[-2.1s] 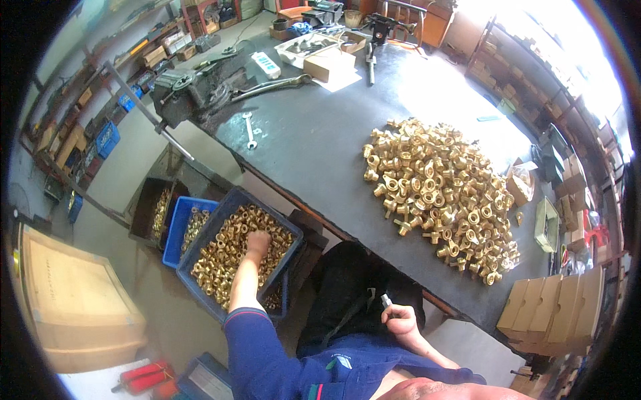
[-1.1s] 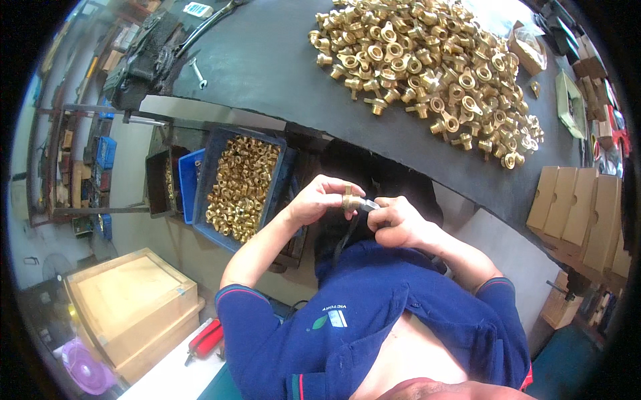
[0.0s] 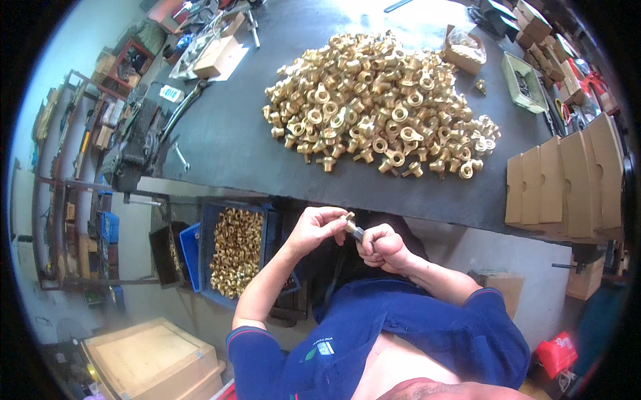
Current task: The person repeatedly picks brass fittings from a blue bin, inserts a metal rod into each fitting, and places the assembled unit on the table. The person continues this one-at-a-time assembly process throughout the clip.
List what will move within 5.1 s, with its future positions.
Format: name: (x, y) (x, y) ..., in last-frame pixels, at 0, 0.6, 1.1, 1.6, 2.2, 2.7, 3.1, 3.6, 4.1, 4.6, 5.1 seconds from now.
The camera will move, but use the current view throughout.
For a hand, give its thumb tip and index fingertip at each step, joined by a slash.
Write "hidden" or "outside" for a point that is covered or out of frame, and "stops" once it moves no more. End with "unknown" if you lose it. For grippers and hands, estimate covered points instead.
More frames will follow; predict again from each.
short steel rod: (359, 234) (394, 237) (384, 240) (359, 238) (356, 242) (333, 249) (344, 245) (353, 243) (377, 239) (386, 236) (368, 241)
brass fitting: hidden hidden hidden hidden hidden (268, 228) (328, 239) (340, 236) (388, 74) hidden hidden
left hand: (345, 221)/(350, 218) (409, 48)/(402, 36) (218, 199)/(215, 192) (248, 235)/(247, 230) (251, 230)/(249, 229) (267, 234)/(270, 226) (320, 247)/(326, 238) (333, 242)/(338, 234) (389, 80)/(389, 77) (376, 58)/(375, 54) (234, 233)/(228, 223)
right hand: (371, 251)/(372, 254) (407, 260)/(402, 258) (399, 260)/(394, 259) (374, 258)/(370, 257) (370, 262)/(364, 259) (352, 270)/(347, 268) (355, 273)/(354, 268) (370, 262)/(368, 260) (389, 262)/(386, 260) (398, 258)/(394, 256) (384, 259)/(380, 257)

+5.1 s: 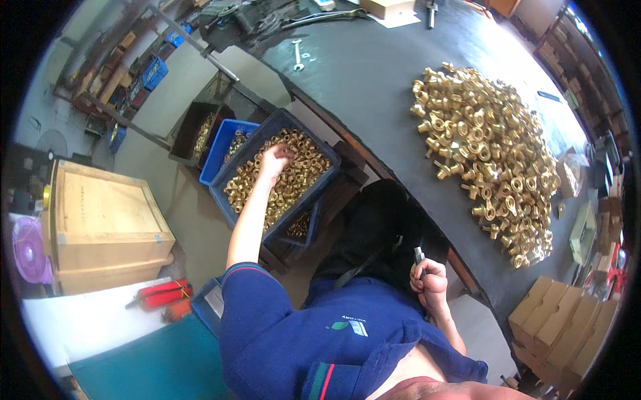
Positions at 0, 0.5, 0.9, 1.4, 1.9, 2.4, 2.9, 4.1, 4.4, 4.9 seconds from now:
short steel rod: (420, 257) (411, 246) (412, 247) (412, 249) (402, 248) (406, 253) (415, 258) (441, 267) (427, 261) (412, 246)
brass fitting: hidden hidden hidden hidden (320, 162) (399, 238) (414, 246) hidden hidden hidden
left hand: (289, 158)/(289, 144) (304, 148)/(302, 142) (306, 151)/(305, 143) (306, 157)/(304, 155) (315, 163)/(322, 163) (392, 239)/(397, 237) (408, 248)/(413, 244) (483, 131)/(481, 125) (290, 141)/(290, 131) (309, 162)/(302, 161)
right hand: (420, 280)/(420, 277) (412, 270)/(410, 266) (412, 271)/(411, 266) (412, 273)/(410, 267) (405, 275)/(399, 271) (398, 284)/(399, 278) (406, 283)/(406, 277) (438, 291)/(437, 288) (426, 283)/(428, 280) (412, 269)/(413, 266)

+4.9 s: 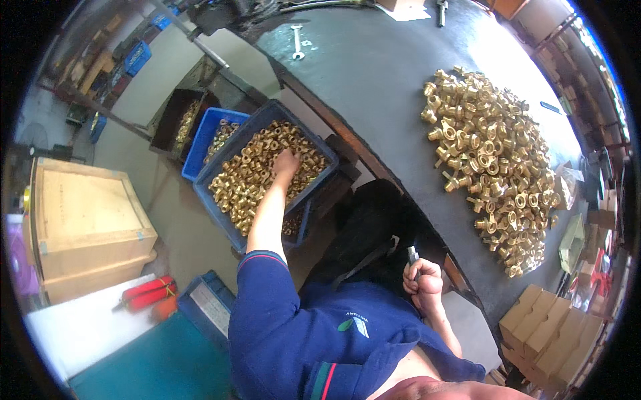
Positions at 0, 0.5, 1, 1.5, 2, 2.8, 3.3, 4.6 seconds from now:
short steel rod: (413, 256) (413, 256) (410, 261) (403, 258) (407, 265) (439, 276) (434, 276) (413, 257)
brass fitting: hidden hidden hidden (307, 172) (402, 253) (551, 173) hidden hidden
left hand: (298, 157)/(291, 156) (295, 165)/(292, 157) (302, 175)/(291, 174) (304, 172)/(309, 170) (395, 256)/(401, 250) (549, 176)/(543, 173) (496, 139)/(494, 134) (305, 161)/(302, 157)
right hand: (412, 279)/(414, 277) (412, 280)/(413, 276) (410, 282)/(409, 279) (402, 284)/(398, 280) (398, 295)/(400, 288) (428, 300)/(430, 297) (426, 298)/(426, 294) (410, 282)/(409, 277)

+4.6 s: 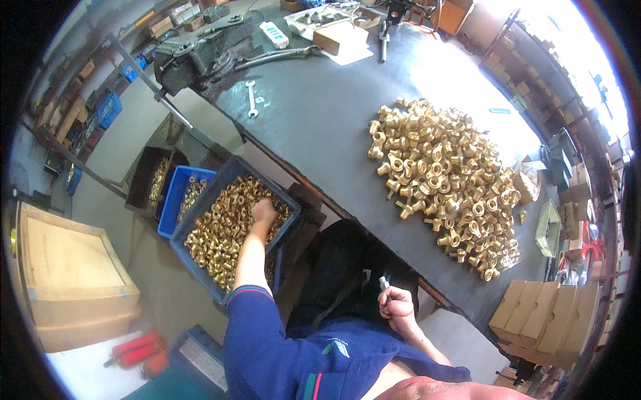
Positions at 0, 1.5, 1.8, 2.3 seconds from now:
brass fitting: hidden hidden (280, 231) (372, 276)
left hand: (273, 212)/(269, 208) (257, 238)/(252, 231) (277, 239)/(279, 234) (365, 279)/(371, 275)

